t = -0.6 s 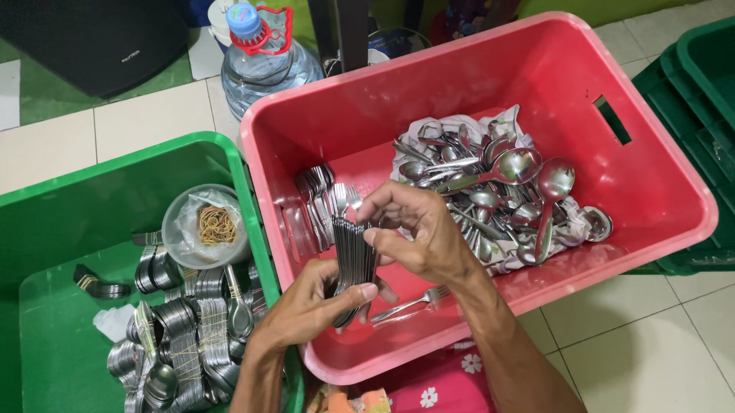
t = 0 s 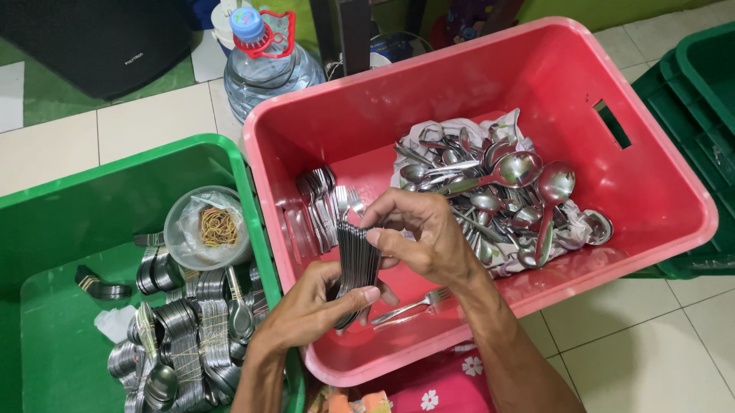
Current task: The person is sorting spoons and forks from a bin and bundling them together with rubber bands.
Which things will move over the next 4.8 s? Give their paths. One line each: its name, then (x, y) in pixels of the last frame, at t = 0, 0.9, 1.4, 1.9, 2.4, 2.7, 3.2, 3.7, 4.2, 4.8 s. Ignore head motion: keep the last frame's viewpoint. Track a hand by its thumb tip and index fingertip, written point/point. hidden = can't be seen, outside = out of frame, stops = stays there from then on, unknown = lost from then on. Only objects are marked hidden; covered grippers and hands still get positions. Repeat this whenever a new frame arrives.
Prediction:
left hand: (372, 296)/(390, 270) (372, 295)/(389, 275) (374, 295)/(383, 295) (375, 296)/(384, 299) (374, 297)/(383, 300) (375, 296)/(384, 299) (375, 297)/(384, 298) (376, 299)/(382, 300) (375, 298)/(383, 302) (378, 283)/(364, 296)
right hand: (376, 241)/(368, 229) (378, 240)/(371, 231) (373, 244)/(367, 231) (372, 246)/(367, 234) (374, 245)/(367, 235) (380, 244)/(369, 234) (376, 243)/(369, 235) (375, 244)/(366, 237) (376, 247)/(373, 239) (362, 166)/(342, 205)

